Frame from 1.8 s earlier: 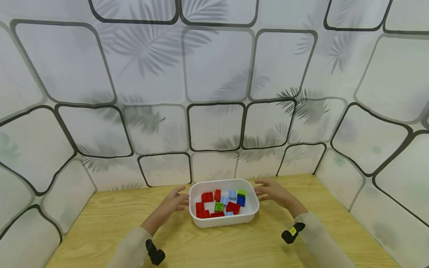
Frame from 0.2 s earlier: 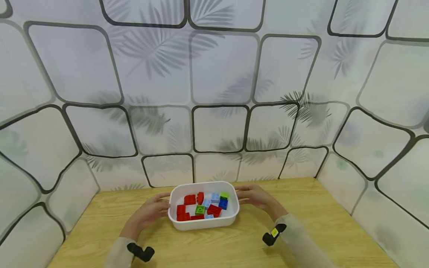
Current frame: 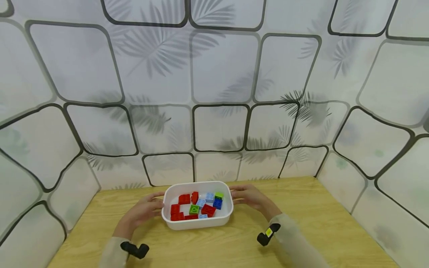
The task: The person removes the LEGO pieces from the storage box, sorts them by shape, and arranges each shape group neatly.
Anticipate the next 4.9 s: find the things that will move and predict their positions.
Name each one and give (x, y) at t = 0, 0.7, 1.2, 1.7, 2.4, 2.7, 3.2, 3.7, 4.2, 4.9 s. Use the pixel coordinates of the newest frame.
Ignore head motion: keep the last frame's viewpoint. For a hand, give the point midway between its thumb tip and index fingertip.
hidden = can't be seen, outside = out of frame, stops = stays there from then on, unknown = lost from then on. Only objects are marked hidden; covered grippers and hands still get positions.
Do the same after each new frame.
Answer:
light blue square brick: (210, 197) (210, 197) (210, 197) (210, 197) (210, 197) (210, 197) (200, 195) stops
right hand: (229, 191) (222, 192) (222, 192) (216, 185) (203, 195) stops

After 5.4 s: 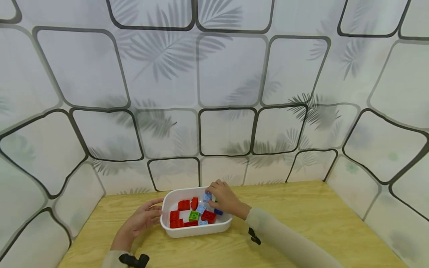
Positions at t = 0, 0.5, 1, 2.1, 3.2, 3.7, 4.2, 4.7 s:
light blue square brick: (207, 197) (218, 185) (236, 187) (238, 199) stops
right hand: (206, 198) (217, 186) (235, 188) (236, 199) (235, 199) (227, 192) (219, 201) (218, 205)

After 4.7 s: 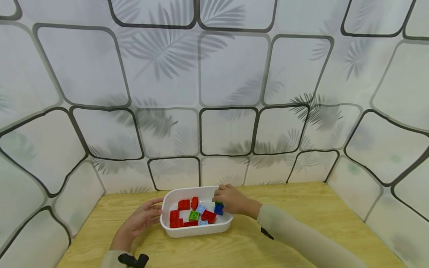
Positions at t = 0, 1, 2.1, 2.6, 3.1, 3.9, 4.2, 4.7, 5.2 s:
dark blue square brick: (219, 210) (219, 210) (216, 209) (214, 202) (224, 196) (248, 196) (249, 199) stops
right hand: (218, 205) (217, 206) (215, 210) (213, 203) (223, 196) (247, 196) (248, 199) (246, 200) (245, 200)

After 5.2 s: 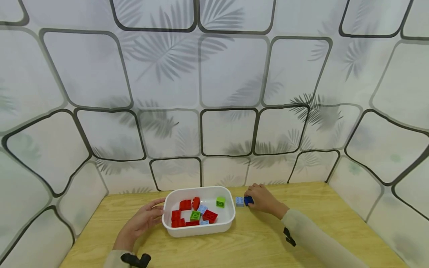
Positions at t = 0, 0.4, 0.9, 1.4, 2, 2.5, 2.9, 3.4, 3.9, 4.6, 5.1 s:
light blue square brick: (202, 209) (202, 209) (202, 209) (202, 209) (202, 209) (202, 209) (202, 209) (202, 209) (202, 211) (206, 203) (218, 193)
right hand: (246, 200) (246, 200) (243, 198) (228, 190) (206, 200) (201, 209) (200, 213) (201, 212) (201, 213) (202, 205) (216, 195)

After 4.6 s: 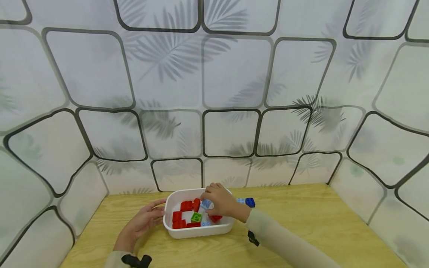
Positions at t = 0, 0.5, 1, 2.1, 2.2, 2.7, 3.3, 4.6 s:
light blue square brick: (207, 204) (220, 195) (247, 192) (260, 201) (260, 201) (259, 201) (259, 201) hidden
right hand: (204, 206) (218, 196) (244, 192) (259, 200) (259, 200) (257, 200) (258, 200) (230, 193)

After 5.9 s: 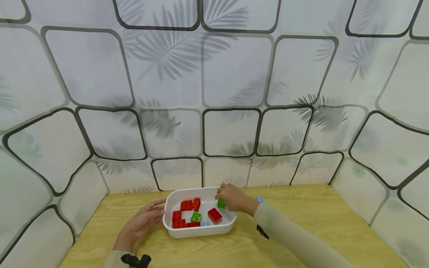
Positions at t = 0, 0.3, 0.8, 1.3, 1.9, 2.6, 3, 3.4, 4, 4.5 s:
lime green square brick: (221, 203) (221, 204) (218, 205) (216, 206) (218, 198) (243, 191) (258, 193) (268, 196) (269, 200) (268, 200)
right hand: (222, 199) (221, 200) (216, 207) (214, 208) (216, 200) (239, 191) (255, 193) (265, 196) stops

